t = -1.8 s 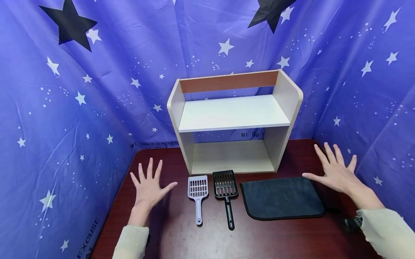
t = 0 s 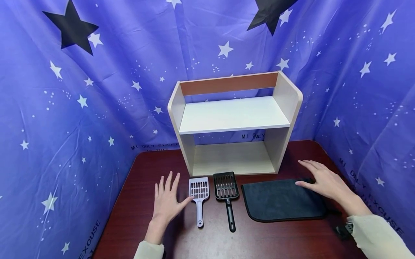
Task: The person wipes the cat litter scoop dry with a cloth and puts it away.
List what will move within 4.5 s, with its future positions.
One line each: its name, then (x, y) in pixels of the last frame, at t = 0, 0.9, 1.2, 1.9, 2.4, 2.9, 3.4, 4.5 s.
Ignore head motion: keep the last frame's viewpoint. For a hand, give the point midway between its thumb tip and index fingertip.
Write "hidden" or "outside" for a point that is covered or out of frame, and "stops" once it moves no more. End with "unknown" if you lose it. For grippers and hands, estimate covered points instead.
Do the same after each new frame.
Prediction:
black litter scoop: (226, 191) (226, 191) (226, 191) (226, 191) (226, 191) (227, 191) (228, 191) (219, 184)
dark gray cloth: (283, 200) (283, 200) (283, 200) (283, 200) (283, 200) (281, 200) (282, 201) (265, 194)
left hand: (188, 187) (213, 198) (222, 202) (231, 210) (233, 215) (233, 216) (231, 216) (216, 205)
right hand: (302, 173) (288, 181) (286, 183) (283, 184) (280, 185) (278, 184) (282, 188) (279, 182)

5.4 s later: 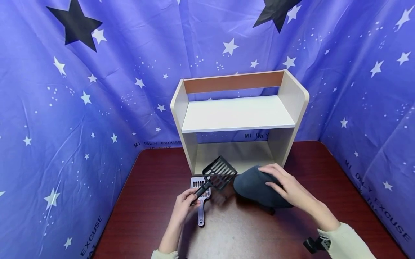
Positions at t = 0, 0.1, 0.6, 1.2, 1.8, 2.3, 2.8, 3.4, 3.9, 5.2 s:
black litter scoop: (216, 176) (216, 176) (225, 182) (228, 190) (234, 188) (232, 184) (230, 183) (226, 179) (228, 175) (224, 176)
dark gray cloth: (259, 188) (260, 193) (253, 196) (251, 196) (251, 194) (248, 191) (251, 190) (247, 188) (238, 193) (251, 185)
left hand: (201, 194) (202, 193) (209, 193) (218, 195) (225, 196) (221, 196) (215, 196) (208, 192) (215, 191) (207, 191)
right hand: (266, 178) (264, 180) (253, 184) (249, 180) (248, 176) (252, 172) (259, 171) (252, 176) (239, 180) (258, 174)

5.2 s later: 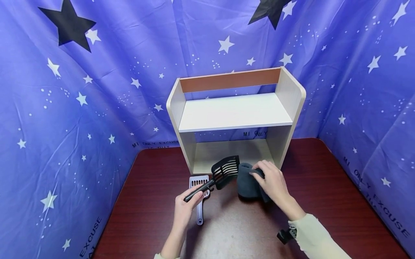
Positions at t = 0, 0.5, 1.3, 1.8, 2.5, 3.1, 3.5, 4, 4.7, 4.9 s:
black litter scoop: (222, 176) (226, 172) (225, 179) (224, 181) (232, 189) (229, 190) (227, 189) (226, 185) (231, 184) (233, 188)
dark gray cloth: (249, 183) (236, 194) (250, 195) (259, 185) (246, 167) (235, 172) (234, 175) (243, 177) (251, 179) (248, 176)
left hand: (204, 190) (209, 189) (208, 192) (205, 194) (212, 199) (210, 197) (208, 197) (206, 195) (210, 196) (213, 199)
right hand: (255, 172) (238, 183) (252, 180) (264, 172) (253, 158) (231, 182) (240, 178) (250, 172) (256, 166) (254, 163)

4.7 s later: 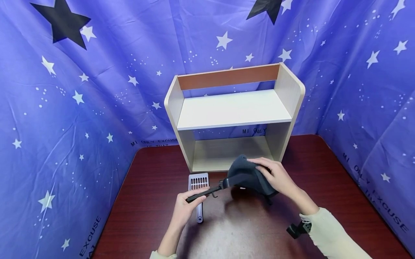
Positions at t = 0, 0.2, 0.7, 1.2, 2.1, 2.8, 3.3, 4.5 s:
black litter scoop: (230, 182) (232, 186) (231, 190) (229, 188) (225, 182) (222, 176) (223, 174) (229, 183)
dark gray cloth: (251, 177) (248, 174) (231, 180) (236, 179) (247, 178) (254, 180) (257, 177) (240, 177)
left hand: (209, 194) (212, 197) (212, 198) (211, 196) (204, 192) (200, 190) (201, 190) (207, 194)
right hand: (255, 164) (253, 161) (236, 182) (242, 179) (252, 172) (258, 170) (262, 165) (246, 175)

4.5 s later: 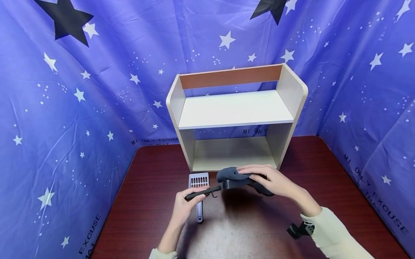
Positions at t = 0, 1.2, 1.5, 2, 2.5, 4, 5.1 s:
black litter scoop: (230, 183) (223, 173) (222, 172) (221, 171) (224, 168) (223, 170) (222, 164)
dark gray cloth: (241, 177) (254, 180) (255, 181) (255, 184) (252, 187) (251, 178) (239, 195)
left hand: (208, 193) (200, 188) (200, 187) (199, 186) (202, 185) (219, 194) (226, 187)
right hand: (248, 176) (260, 171) (261, 172) (261, 173) (260, 173) (254, 166) (239, 183)

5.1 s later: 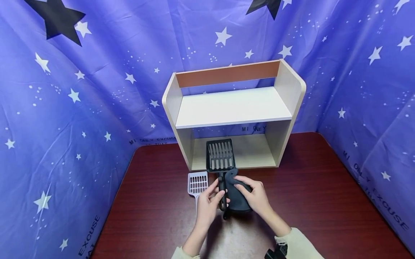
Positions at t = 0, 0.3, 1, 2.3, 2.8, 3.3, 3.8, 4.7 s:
black litter scoop: (220, 163) (217, 163) (229, 172) (219, 167) (222, 164) (213, 157) (203, 148) (194, 125)
dark gray cloth: (237, 194) (240, 195) (255, 178) (240, 190) (235, 196) (238, 198) (243, 197) (243, 200)
left hand: (224, 186) (220, 187) (229, 196) (222, 189) (225, 188) (216, 181) (206, 173) (198, 150)
right hand: (238, 182) (245, 181) (261, 161) (243, 178) (236, 184) (243, 184) (250, 184) (249, 186)

